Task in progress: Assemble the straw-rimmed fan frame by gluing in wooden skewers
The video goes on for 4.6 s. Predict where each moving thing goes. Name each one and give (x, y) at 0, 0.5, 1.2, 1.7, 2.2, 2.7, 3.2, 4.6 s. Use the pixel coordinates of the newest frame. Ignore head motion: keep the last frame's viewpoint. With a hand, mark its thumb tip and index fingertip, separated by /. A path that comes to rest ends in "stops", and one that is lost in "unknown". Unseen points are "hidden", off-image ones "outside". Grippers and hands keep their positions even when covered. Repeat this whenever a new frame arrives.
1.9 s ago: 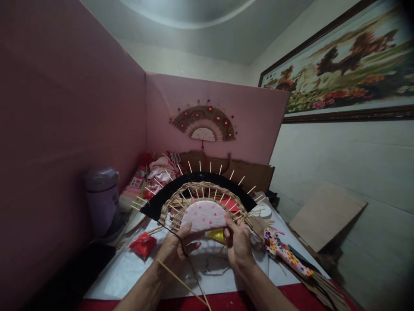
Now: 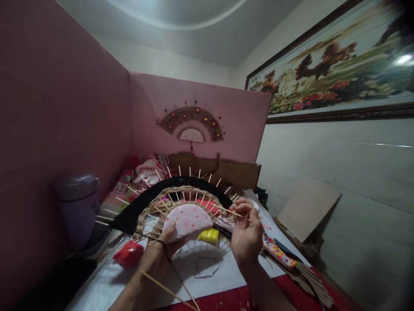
straw-rimmed fan frame with black band: (178, 206) (195, 217) stops
wooden skewer: (232, 213) (206, 222) (210, 223) (211, 224) (211, 222) (213, 223) (208, 225) (212, 224)
left hand: (179, 222)/(175, 213) (195, 234)/(193, 225) (196, 234)/(195, 228) (197, 236)/(198, 229) (197, 237)/(198, 234) (197, 236)/(198, 230) (196, 235)/(199, 234) (195, 234)/(193, 227)
right hand: (252, 207)/(238, 213) (209, 233)/(197, 223) (213, 231)/(200, 223) (214, 231)/(201, 224) (213, 230)/(200, 223) (216, 231)/(203, 223) (209, 233)/(198, 226) (212, 231)/(200, 224)

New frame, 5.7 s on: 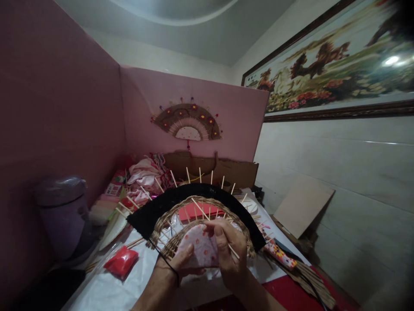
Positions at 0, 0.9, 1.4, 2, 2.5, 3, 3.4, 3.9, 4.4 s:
straw-rimmed fan frame with black band: (197, 223) (197, 223) (198, 223) (199, 224) (198, 223) (194, 221) (192, 221) (183, 213) (176, 209)
wooden skewer: (215, 228) (222, 217) (223, 216) (226, 215) (226, 211) (232, 205) (233, 223) hidden hidden
floral-patterned hot glue gun: (276, 251) (276, 251) (276, 251) (276, 251) (276, 251) (276, 251) (276, 251) (276, 251) (271, 245)
left hand: (195, 241)/(196, 231) (194, 241)/(192, 229) (197, 243)/(198, 235) (198, 244)/(200, 235) (194, 243)/(197, 231) (192, 240)/(190, 231) (192, 237)/(191, 228) (189, 236)/(184, 220) (183, 230)/(178, 215)
right hand: (218, 230)/(205, 227) (231, 212)/(218, 214) (232, 211)/(219, 214) (234, 210)/(220, 213) (234, 205)/(224, 210) (254, 204)/(237, 209) (232, 229)/(225, 221) (293, 234)/(284, 235) (268, 247)/(267, 235)

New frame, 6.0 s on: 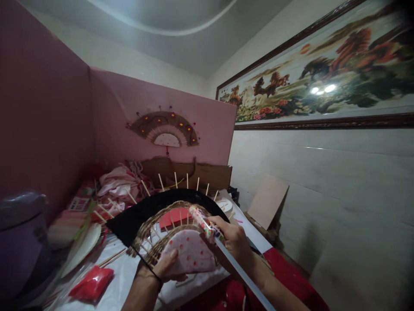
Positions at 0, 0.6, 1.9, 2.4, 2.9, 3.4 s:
right hand: (207, 235)/(204, 227) (205, 240)/(202, 229) (207, 237)/(210, 240) (209, 236)/(212, 239) (210, 238)/(214, 241) (210, 237)/(213, 243)

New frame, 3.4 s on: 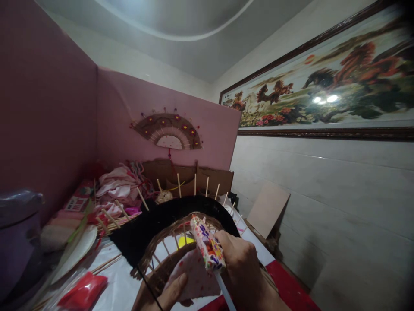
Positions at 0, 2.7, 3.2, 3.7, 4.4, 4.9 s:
straw-rimmed fan frame with black band: (186, 244) (167, 229) (173, 232) (174, 233) hidden hidden
wooden skewer: hidden (259, 243) (194, 228) (193, 233) (189, 234) (190, 234)
floral-patterned hot glue gun: (208, 243) (257, 267) stops
left hand: (187, 266)/(186, 248) (173, 243)/(169, 232) (175, 252)/(177, 242) (174, 255)/(175, 237) unknown
right hand: (214, 248)/(216, 254) (266, 247)/(246, 235) (200, 241)/(189, 226) (200, 246)/(188, 234) (198, 250)/(184, 238) (196, 253)/(183, 240)

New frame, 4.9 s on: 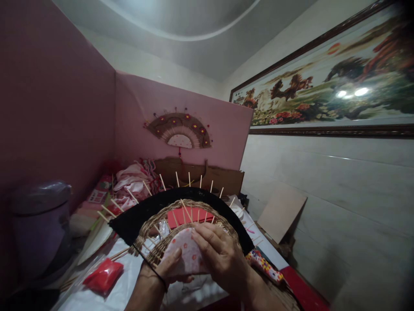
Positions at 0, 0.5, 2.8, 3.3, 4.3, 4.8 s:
wooden skewer: (198, 230) (200, 229) (190, 231) (203, 227) (216, 214) (219, 211)
right hand: (204, 249)/(191, 234) (209, 243)/(196, 229) (199, 254)/(186, 239) (211, 241)/(204, 229) (228, 212)/(218, 219) (231, 206)/(223, 214)

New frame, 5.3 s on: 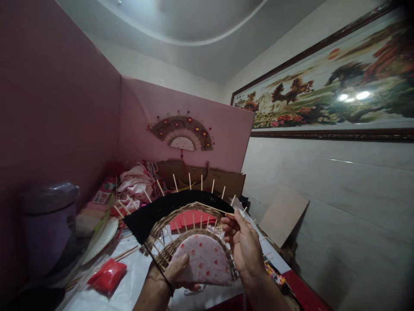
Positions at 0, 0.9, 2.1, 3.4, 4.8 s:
wooden skewer: (224, 213) (224, 205) (220, 199) (215, 227) (222, 219)
left hand: (190, 252)/(194, 241) (188, 249)/(191, 239) (193, 252)/(196, 248) (188, 249)/(184, 239) (193, 253)/(187, 244)
right hand: (236, 207)/(229, 215) (226, 230)/(217, 219) (216, 214)/(206, 204) (221, 213)/(217, 209) (210, 214)/(206, 213)

